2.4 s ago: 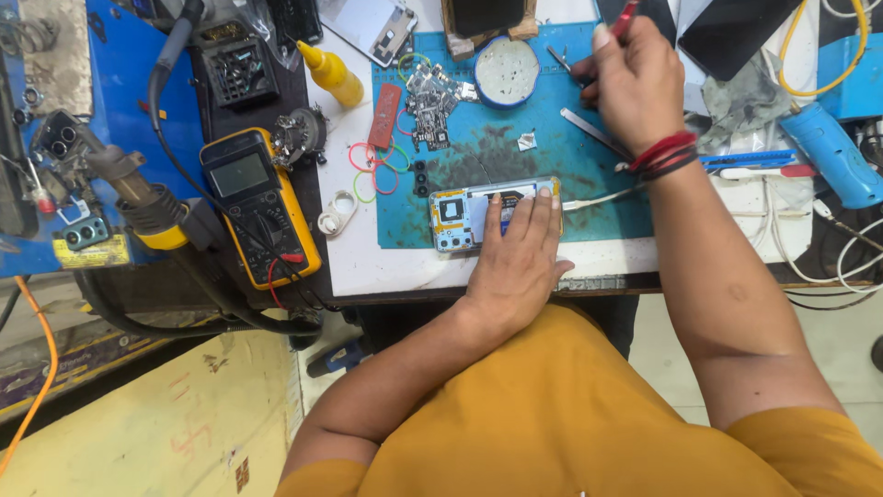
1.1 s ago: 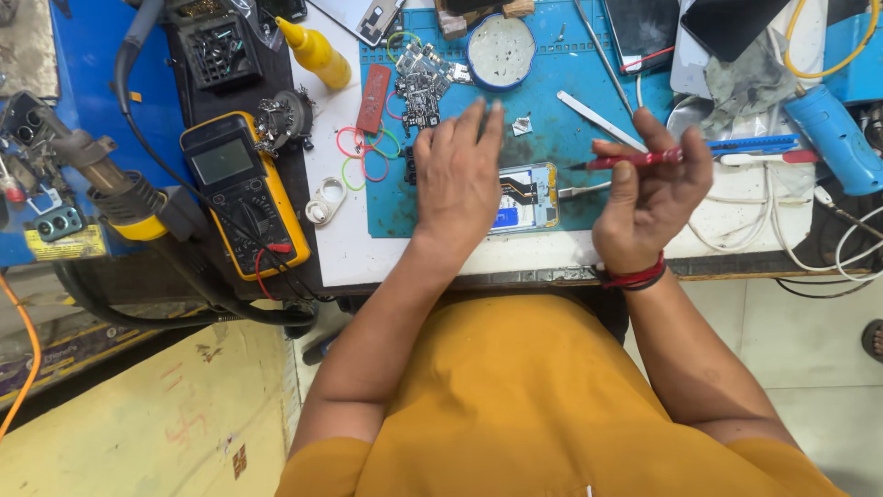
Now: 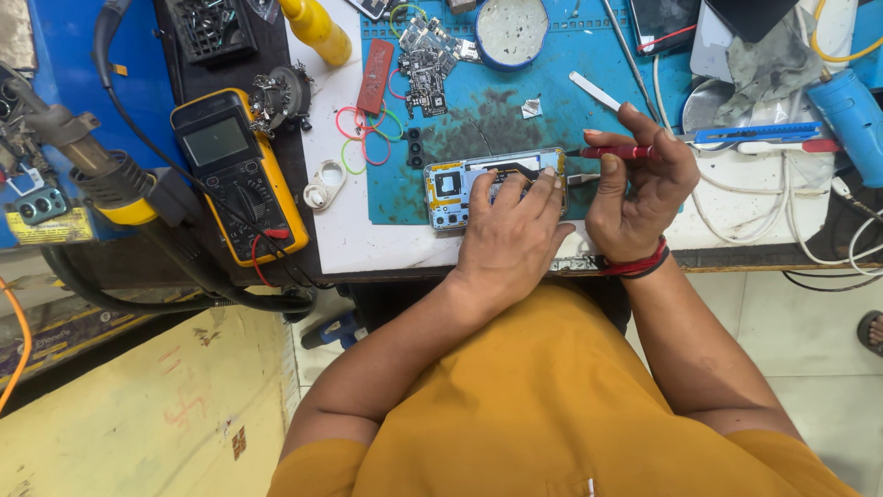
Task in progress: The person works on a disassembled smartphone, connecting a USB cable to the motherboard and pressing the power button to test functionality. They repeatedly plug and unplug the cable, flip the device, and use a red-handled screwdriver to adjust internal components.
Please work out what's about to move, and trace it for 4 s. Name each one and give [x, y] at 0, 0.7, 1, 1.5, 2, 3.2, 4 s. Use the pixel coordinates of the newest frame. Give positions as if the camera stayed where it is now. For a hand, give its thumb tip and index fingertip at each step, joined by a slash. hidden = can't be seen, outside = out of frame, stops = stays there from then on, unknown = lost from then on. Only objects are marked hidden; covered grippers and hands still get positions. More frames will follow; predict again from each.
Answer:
red-handled screwdriver: [618, 152] [593, 144] [591, 145] [588, 138] [634, 113] [573, 153] [567, 152]
right hand: [608, 155]/[658, 135] [594, 143]/[639, 136] [596, 148]/[646, 140] [584, 140]/[644, 135] [615, 116]/[624, 98] [571, 159]/[619, 155] [573, 164]/[617, 153]

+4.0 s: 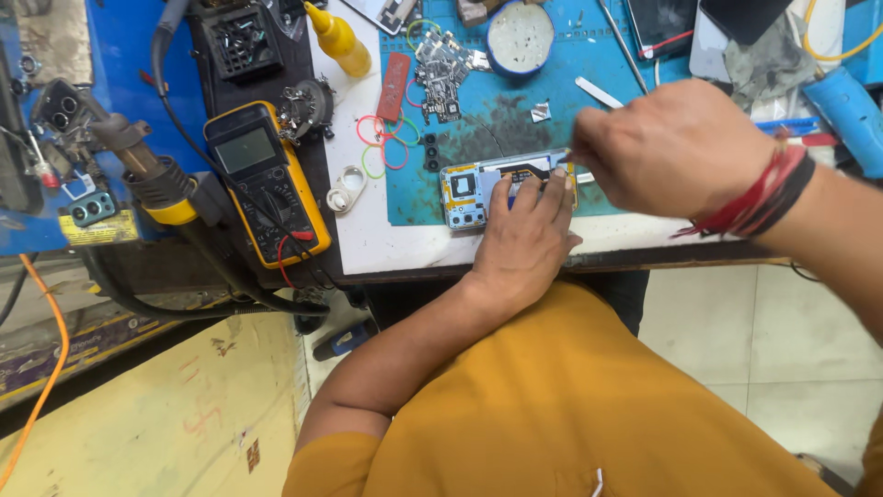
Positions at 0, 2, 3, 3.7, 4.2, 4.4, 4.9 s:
red-handled screwdriver: [574, 153] hidden [641, 125] [668, 141] [671, 145] [658, 144] hidden
smartphone wrapped in rubber bands: hidden hidden [548, 205] [555, 216] [556, 220] [560, 222] outside
left hand: [573, 244]/[564, 185] [537, 220]/[522, 186] [504, 190]/[587, 214] [478, 171]/[593, 209] [488, 171]/[593, 202] [498, 170]/[598, 215] [474, 188]/[578, 198]
right hand: [580, 164]/[620, 154] outside [590, 151]/[572, 132] [644, 148]/[606, 147] [647, 151]/[608, 146] [621, 157]/[595, 146] [798, 9]/[796, 30]

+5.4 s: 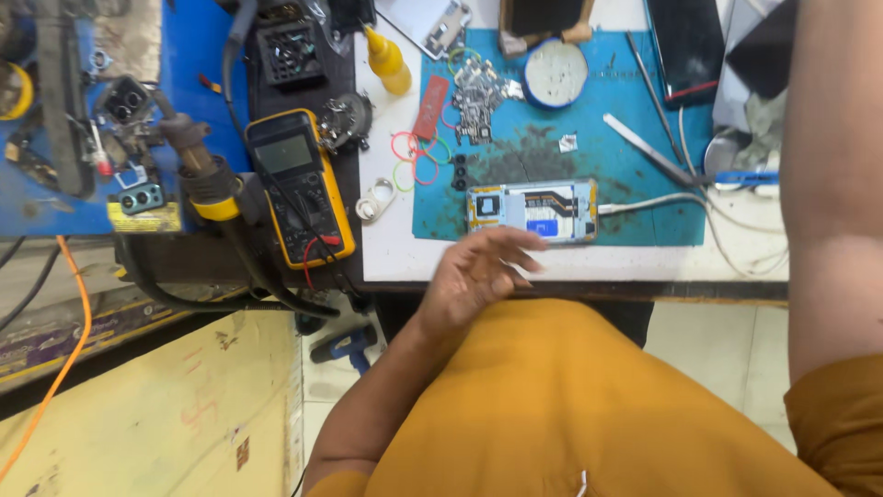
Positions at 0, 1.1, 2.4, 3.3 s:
red-handled screwdriver: hidden [690, 109] [617, 172] [592, 189]
disassembled smartphone: [531, 213] [594, 197] [575, 198] [570, 195]
left hand: [507, 286]/[528, 239] [560, 239]/[553, 159] [543, 207]/[531, 187] [533, 203]/[529, 195]
right hand: [681, 47]/[692, 42] [688, 104]/[732, 82] [635, 167]/[668, 153] [597, 190]/[625, 175]

